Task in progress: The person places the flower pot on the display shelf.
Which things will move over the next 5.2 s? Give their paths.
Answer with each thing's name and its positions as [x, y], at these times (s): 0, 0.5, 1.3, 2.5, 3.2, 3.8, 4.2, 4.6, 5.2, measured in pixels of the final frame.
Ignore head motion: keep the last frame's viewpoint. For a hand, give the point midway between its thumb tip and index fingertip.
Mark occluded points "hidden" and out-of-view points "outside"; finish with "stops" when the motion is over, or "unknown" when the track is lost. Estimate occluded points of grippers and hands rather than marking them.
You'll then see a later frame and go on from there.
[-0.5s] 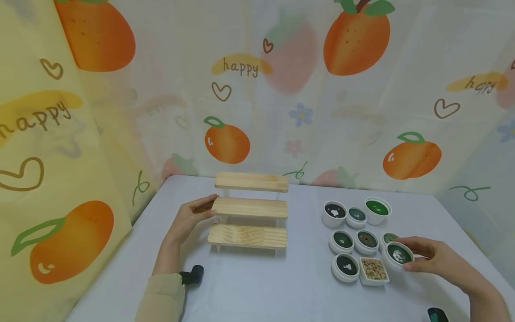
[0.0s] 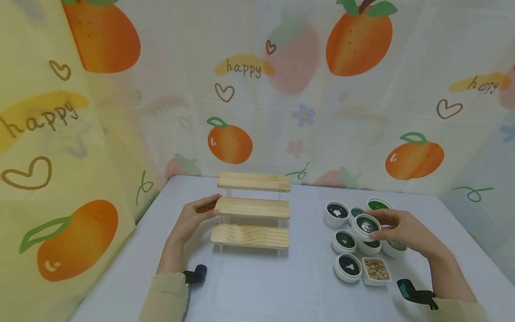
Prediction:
round white pot with green top and white pattern: [367, 226] [333, 199] [282, 170] [230, 170] stops
right hand: [360, 222] [327, 196] [276, 167] [224, 169] [225, 167] [249, 159] [282, 160] [314, 176] [346, 214]

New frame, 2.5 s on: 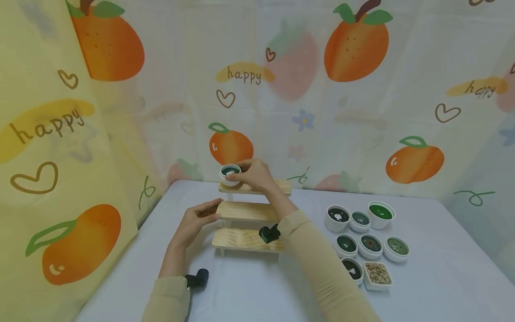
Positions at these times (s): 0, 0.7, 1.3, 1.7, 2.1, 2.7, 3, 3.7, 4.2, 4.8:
right hand: [225, 173] [226, 171] [249, 163] [282, 164] [313, 180] [346, 218] [364, 230] [374, 257] [375, 267] [375, 271]

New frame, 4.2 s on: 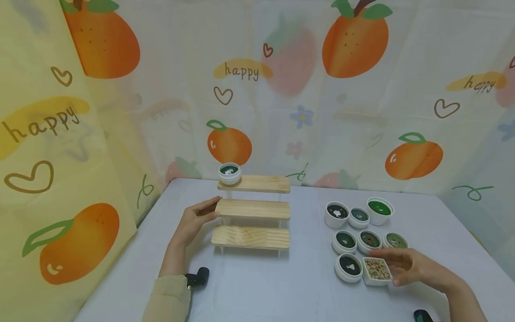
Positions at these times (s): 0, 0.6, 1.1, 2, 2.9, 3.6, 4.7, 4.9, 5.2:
square white pot with pebbles: [377, 271] [377, 271] [377, 270] [378, 257] [345, 229] [319, 206] [276, 178] [269, 176] [263, 175]
right hand: [374, 264] [374, 268] [373, 266] [377, 253] [343, 226] [317, 205] [273, 176] [267, 174] [261, 172]

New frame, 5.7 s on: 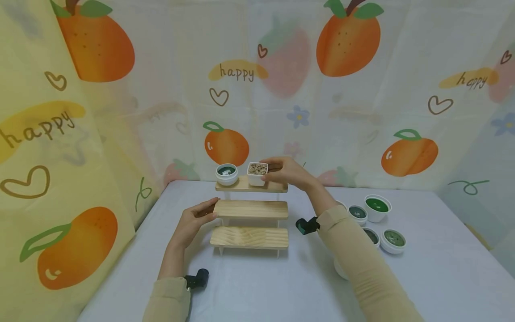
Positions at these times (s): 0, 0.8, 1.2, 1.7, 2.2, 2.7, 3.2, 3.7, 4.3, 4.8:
right hand: [255, 170] [255, 171] [254, 170] [256, 170] [266, 172] [282, 175] [301, 184] [325, 198] [353, 227] [352, 242]

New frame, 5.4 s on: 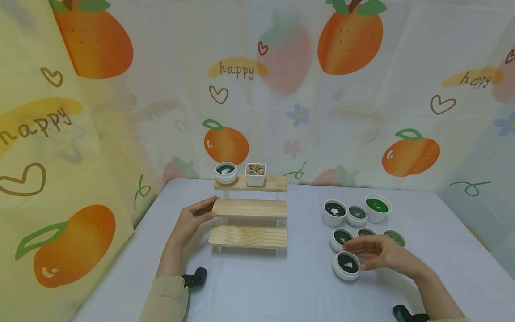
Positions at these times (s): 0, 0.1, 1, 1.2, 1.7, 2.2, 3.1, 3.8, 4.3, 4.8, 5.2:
round white pot with dark top and white mark: [347, 266] [347, 266] [346, 268] [346, 268] [343, 267] [335, 243] [306, 193] [287, 178] [280, 174] stops
right hand: [348, 254] [348, 255] [342, 261] [341, 262] [339, 261] [330, 238] [301, 190] [283, 174] [276, 171] stops

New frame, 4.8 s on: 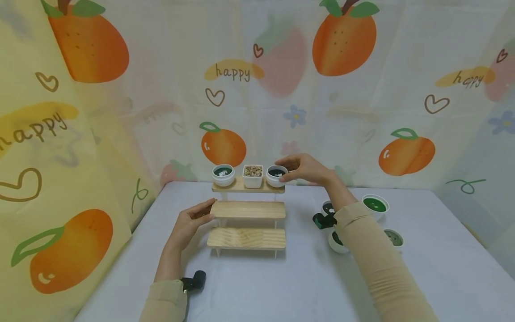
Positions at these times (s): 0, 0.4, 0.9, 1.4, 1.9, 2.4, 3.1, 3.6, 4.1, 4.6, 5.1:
right hand: [273, 171] [273, 171] [275, 169] [286, 170] [302, 177] [323, 189] [342, 200] [358, 205] [376, 211] [386, 218] [388, 227]

